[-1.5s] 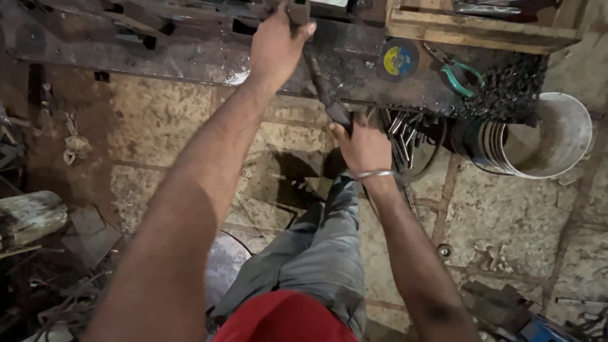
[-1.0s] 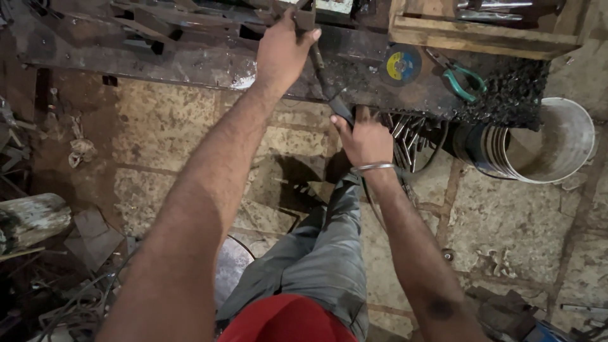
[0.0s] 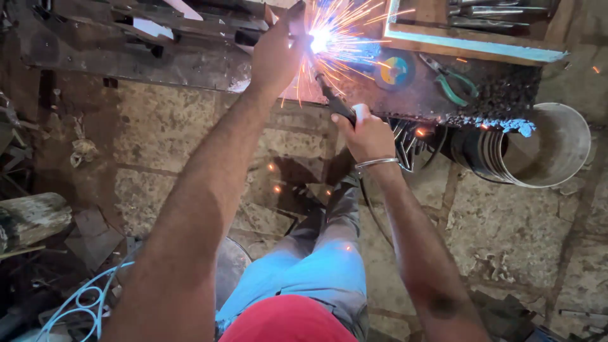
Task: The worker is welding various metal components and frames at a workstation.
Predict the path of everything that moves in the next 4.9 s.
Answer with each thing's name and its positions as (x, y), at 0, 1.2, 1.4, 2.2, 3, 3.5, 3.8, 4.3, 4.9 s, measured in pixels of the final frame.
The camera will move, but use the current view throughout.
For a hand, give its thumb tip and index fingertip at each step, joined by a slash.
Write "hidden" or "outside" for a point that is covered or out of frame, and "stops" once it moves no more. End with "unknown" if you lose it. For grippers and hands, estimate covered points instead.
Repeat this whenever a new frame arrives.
black MIG welding torch with cable: (339, 106) (410, 197) (474, 213) outside outside outside outside outside outside
left hand: (311, 38)/(300, 3) (310, 44)/(286, 19) (313, 120)/(304, 107) (270, 192)/(270, 182) (345, 61)/(337, 68) (320, 32)/(335, 52) (315, 28)/(334, 48) (314, 25)/(333, 49) (315, 24)/(329, 38)
right hand: (335, 116)/(357, 116) (398, 213)/(406, 207) (472, 225)/(463, 219) unknown

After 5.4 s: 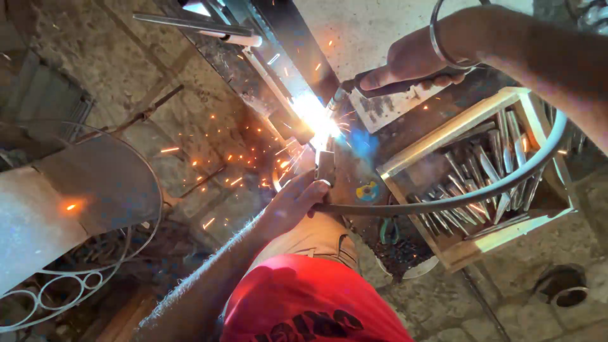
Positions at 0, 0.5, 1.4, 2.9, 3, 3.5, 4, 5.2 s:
black MIG welding torch with cable: (374, 85) (392, 96) (405, 118) (406, 161) (405, 162) (397, 169) (392, 179) (372, 203)
left hand: (323, 184)/(330, 189) (321, 184)/(323, 193) (319, 183)/(324, 183) (315, 178)/(302, 193) (314, 179)/(301, 193) (316, 180)/(301, 188) (314, 178)/(291, 191) (318, 184)/(298, 182)
right hand: (364, 83)/(422, 89) (380, 95)/(434, 108) (399, 117)/(436, 143) (403, 160)/(416, 189) (403, 163)/(411, 189) (395, 173)/(405, 198) (392, 183)/(388, 201) (363, 203)/(357, 212)

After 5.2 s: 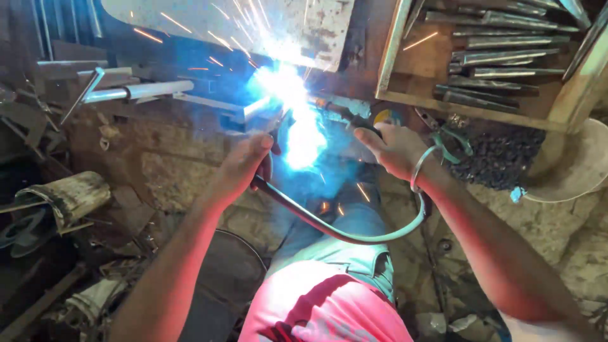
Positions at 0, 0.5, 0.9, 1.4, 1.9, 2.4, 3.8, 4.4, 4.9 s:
black MIG welding torch with cable: (361, 124) (355, 137) (355, 142) (351, 149) (350, 149) (357, 148) (343, 154) (341, 158) (416, 178)
left hand: (265, 141)/(276, 157) (268, 163)/(274, 171) (259, 176)/(265, 182) (256, 187)/(261, 192) (253, 195)/(258, 197) (252, 192)/(255, 200) (253, 204)/(255, 208) (253, 204)/(256, 208) (252, 194)/(256, 196)
right hand: (358, 132)/(375, 148) (354, 144)/(369, 156) (351, 151)/(365, 159) (347, 156)/(362, 164) (346, 156)/(361, 163) (363, 154)/(369, 173) (340, 166)/(354, 172) (331, 172)/(345, 162) (436, 167)/(407, 163)

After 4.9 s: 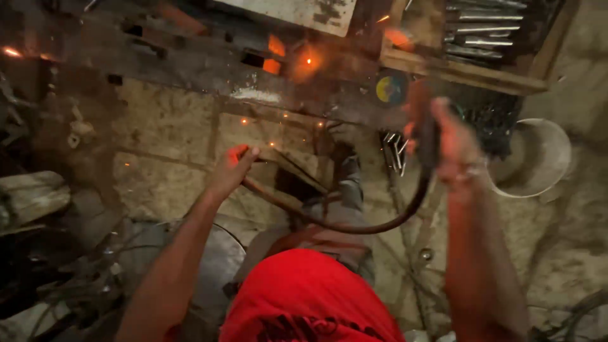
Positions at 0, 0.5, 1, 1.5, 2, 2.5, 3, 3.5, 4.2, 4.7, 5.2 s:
black MIG welding torch with cable: (423, 119) (536, 169) (315, 150) (294, 138) (286, 131) stops
left hand: (257, 147)/(257, 158) (309, 143)/(314, 140) (268, 124)/(276, 120) (280, 124)/(274, 98) (265, 112)/(273, 100) (263, 108)/(273, 99) (265, 108)/(274, 100) (264, 107)/(273, 99) (268, 110)/(275, 102) stops
right hand: (445, 97)/(413, 107) (536, 203)/(501, 193) (318, 170)/(328, 149) (290, 160)/(309, 145) (279, 150)/(300, 137) (280, 147)/(302, 137) (277, 145)/(298, 134) (280, 145)/(302, 134) (275, 146)/(296, 137) (275, 145)/(298, 137) (278, 147)/(301, 138)

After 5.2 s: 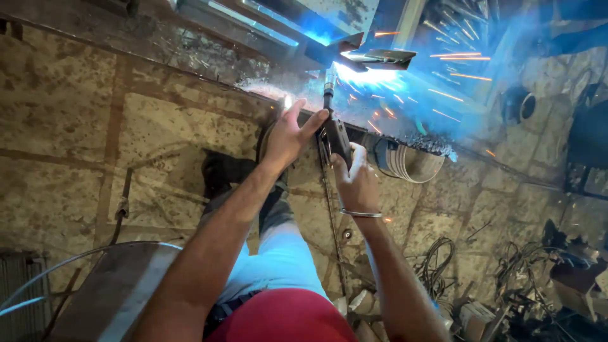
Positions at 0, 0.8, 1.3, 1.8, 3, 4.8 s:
black MIG welding torch with cable: (337, 137) (339, 138) (335, 138) (340, 139) (392, 185) outside
left hand: (324, 116)/(300, 102) (326, 116)/(301, 101) (324, 115)/(300, 100) (329, 117)/(302, 101) (262, 137)/(246, 119) unknown
right hand: (335, 154)/(349, 144) (336, 156)/(352, 146) (336, 154)/(350, 143) (338, 155)/(352, 145) (389, 206)/(399, 189) (405, 14)/(423, 3)

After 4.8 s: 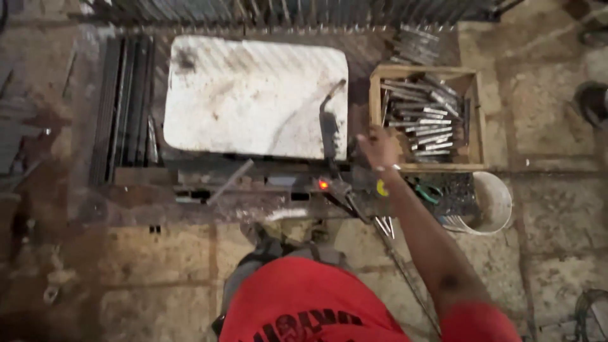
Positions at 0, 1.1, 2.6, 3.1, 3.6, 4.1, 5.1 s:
short steel rod: hidden (392, 118) (132, 180) (198, 209) (193, 209) (150, 193) (218, 238)
right hand: (359, 138)/(371, 124) (390, 135)/(405, 132) (127, 186)/(133, 179) (188, 219)/(191, 202) (187, 216)/(186, 197) (137, 201)/(155, 191) (206, 236)/(223, 230)

